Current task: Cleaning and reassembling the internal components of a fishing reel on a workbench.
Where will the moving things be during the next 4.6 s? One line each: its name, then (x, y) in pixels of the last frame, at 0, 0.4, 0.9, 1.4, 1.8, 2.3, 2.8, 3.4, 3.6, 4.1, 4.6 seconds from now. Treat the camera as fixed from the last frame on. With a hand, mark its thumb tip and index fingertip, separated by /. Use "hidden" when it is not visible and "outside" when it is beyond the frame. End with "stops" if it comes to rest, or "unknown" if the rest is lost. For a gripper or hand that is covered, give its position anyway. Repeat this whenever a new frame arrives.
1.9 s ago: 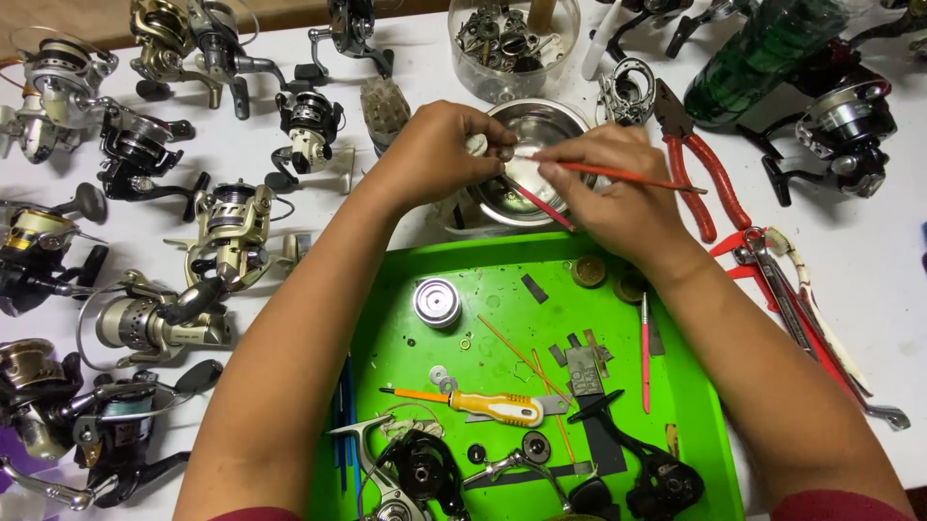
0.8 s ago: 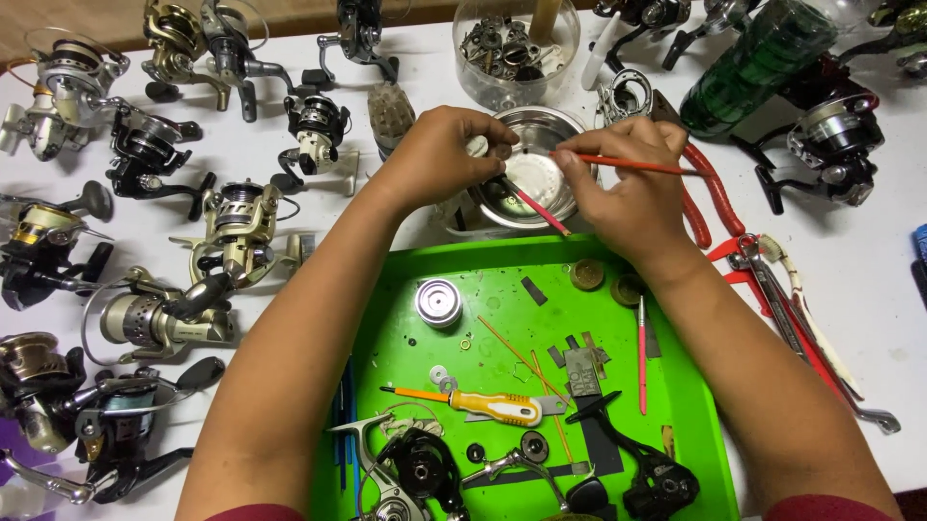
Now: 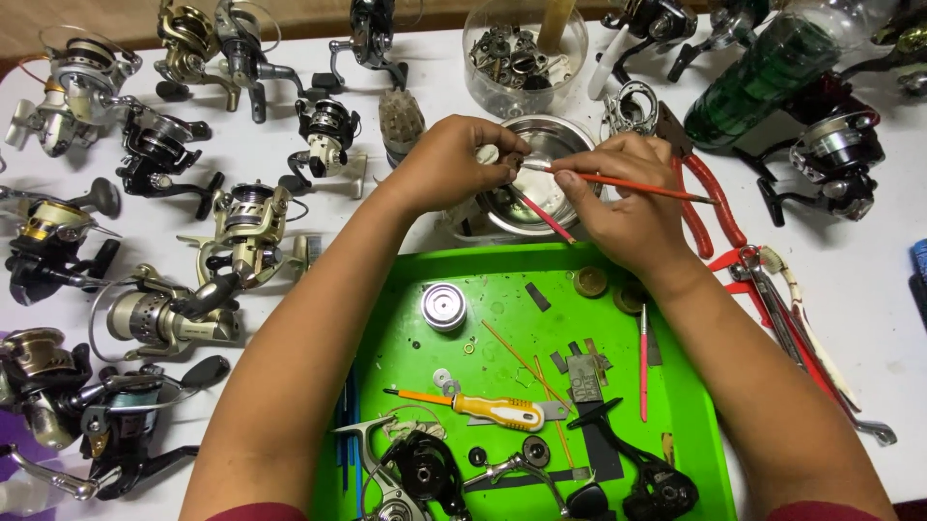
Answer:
orange-handled paintbrush: (620, 182) (625, 179) (624, 181) (616, 188) (619, 191) (616, 195) (610, 179) (596, 182) (607, 179) (619, 191) (622, 190)
right hand: (559, 172)/(558, 163) (565, 169)/(561, 155) (561, 174)/(557, 162) (557, 179)/(552, 167) (558, 177)/(552, 160) (554, 179)/(546, 164) (564, 171)/(559, 153) (554, 190)/(556, 188) (559, 178)/(562, 178) (556, 177)/(551, 167) (560, 172)/(556, 160)

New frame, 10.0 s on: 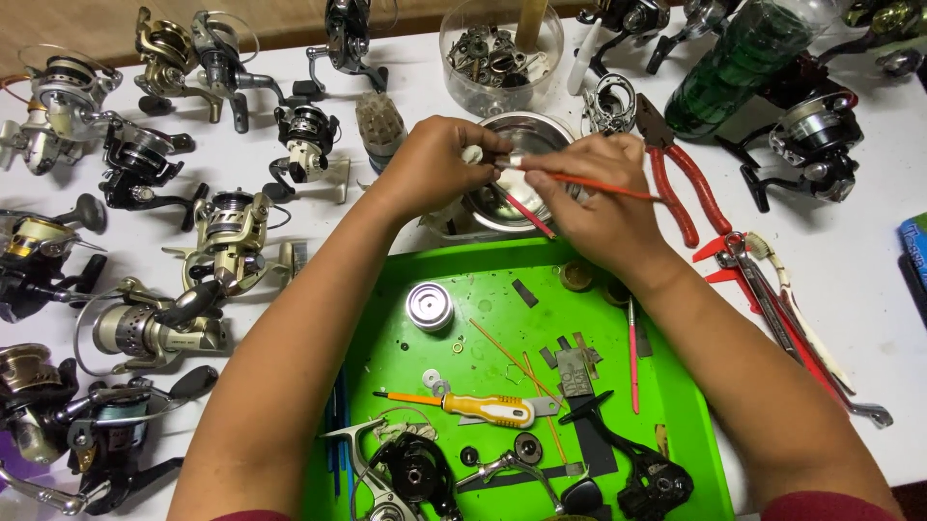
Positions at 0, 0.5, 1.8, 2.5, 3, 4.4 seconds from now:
orange-handled paintbrush: (584, 181) (600, 172) (586, 181) (574, 176) (590, 167) (596, 183)
right hand: (529, 174)/(526, 163) (546, 164)/(540, 152) (530, 175)/(527, 162) (538, 185)/(544, 188) (549, 165)/(547, 165) (536, 171)/(527, 157)

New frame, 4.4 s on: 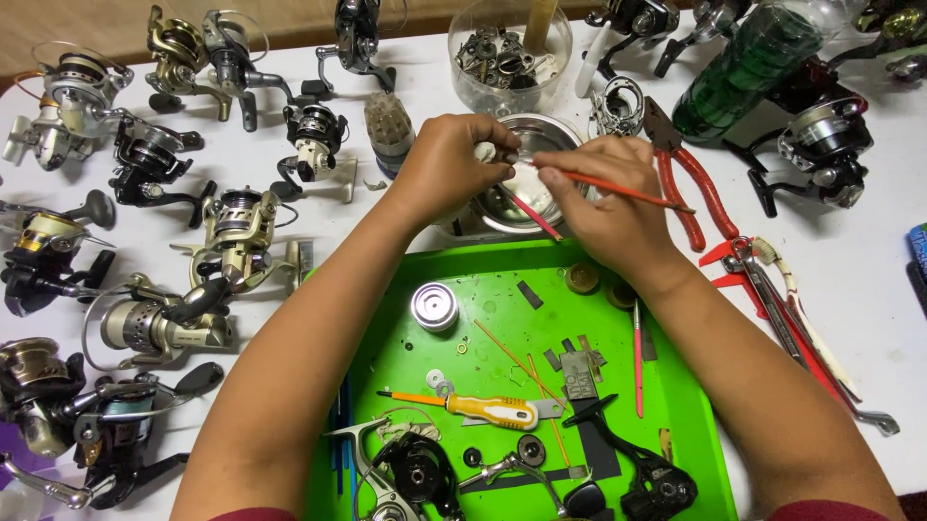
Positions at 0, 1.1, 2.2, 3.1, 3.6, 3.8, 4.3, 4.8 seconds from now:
orange-handled paintbrush: (605, 185) (591, 172) (595, 182) (598, 184) (596, 192) (600, 188) stops
right hand: (545, 172)/(537, 158) (549, 176)/(556, 179) (543, 174)/(538, 166) (547, 168)/(539, 160) (541, 172)/(534, 163) (545, 166)/(538, 157) stops

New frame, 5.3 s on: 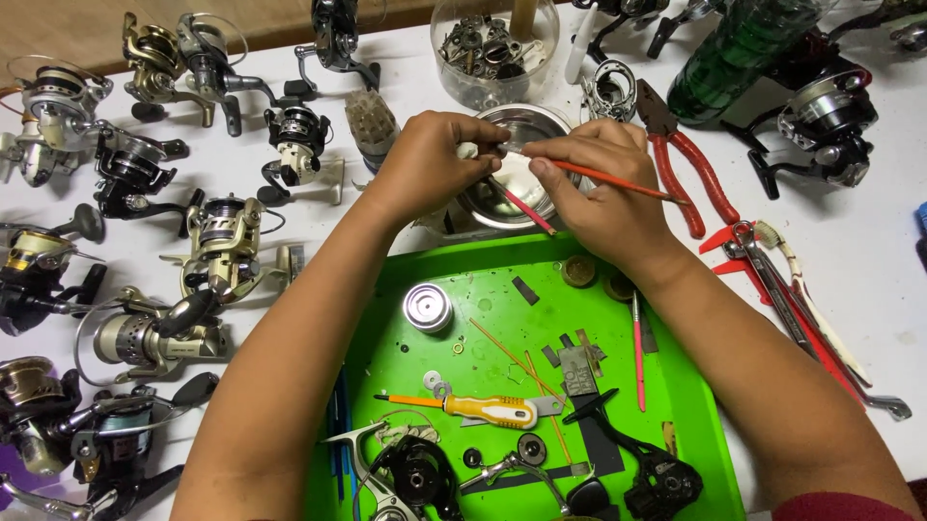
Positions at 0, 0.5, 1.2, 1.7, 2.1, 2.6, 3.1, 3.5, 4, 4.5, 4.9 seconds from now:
orange-handled paintbrush: (597, 175) (590, 180) (600, 170) (605, 164) (603, 171) (574, 171) (572, 172) (591, 178) (584, 180) (583, 183) (590, 175)
right hand: (536, 158)/(527, 148) (529, 170)/(521, 155) (538, 158)/(530, 145) (545, 153)/(539, 142) (535, 160)/(532, 145) (531, 180)/(537, 176) (532, 181)/(540, 185) (530, 164)/(522, 155) (524, 169)/(516, 156) (527, 175)/(521, 163) (536, 168)/(528, 154)

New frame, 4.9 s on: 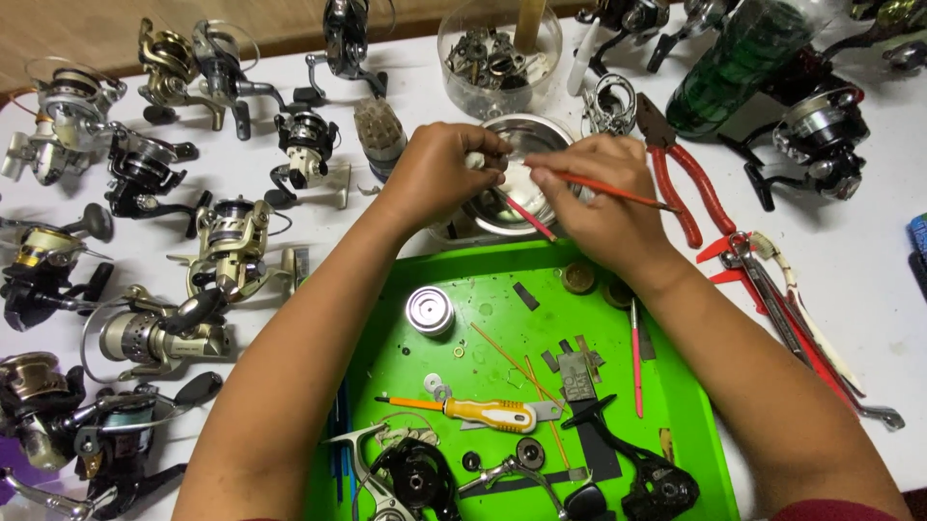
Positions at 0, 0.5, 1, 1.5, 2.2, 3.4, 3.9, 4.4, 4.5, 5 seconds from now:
orange-handled paintbrush: (591, 184) (585, 185) (593, 180) (588, 184) (583, 186) (613, 168) (582, 180) (572, 184) (592, 170) (605, 172)
left hand: (499, 182)/(509, 155) (495, 178)/(507, 151) (495, 176)/(508, 147) (491, 150)/(503, 141) (492, 154)/(502, 148) (494, 162)/(506, 149) (496, 167)/(504, 152) (496, 169)/(508, 145) (494, 168)/(502, 147) (497, 177)/(506, 150)
right hand: (538, 176)/(531, 162) (530, 179)/(527, 168) (537, 174)/(530, 164) (535, 174)/(528, 165) (534, 179)/(530, 172) (554, 157)/(550, 149) (540, 174)/(538, 172) (532, 190)/(538, 191) (542, 169)/(543, 169) (541, 166)/(537, 157)

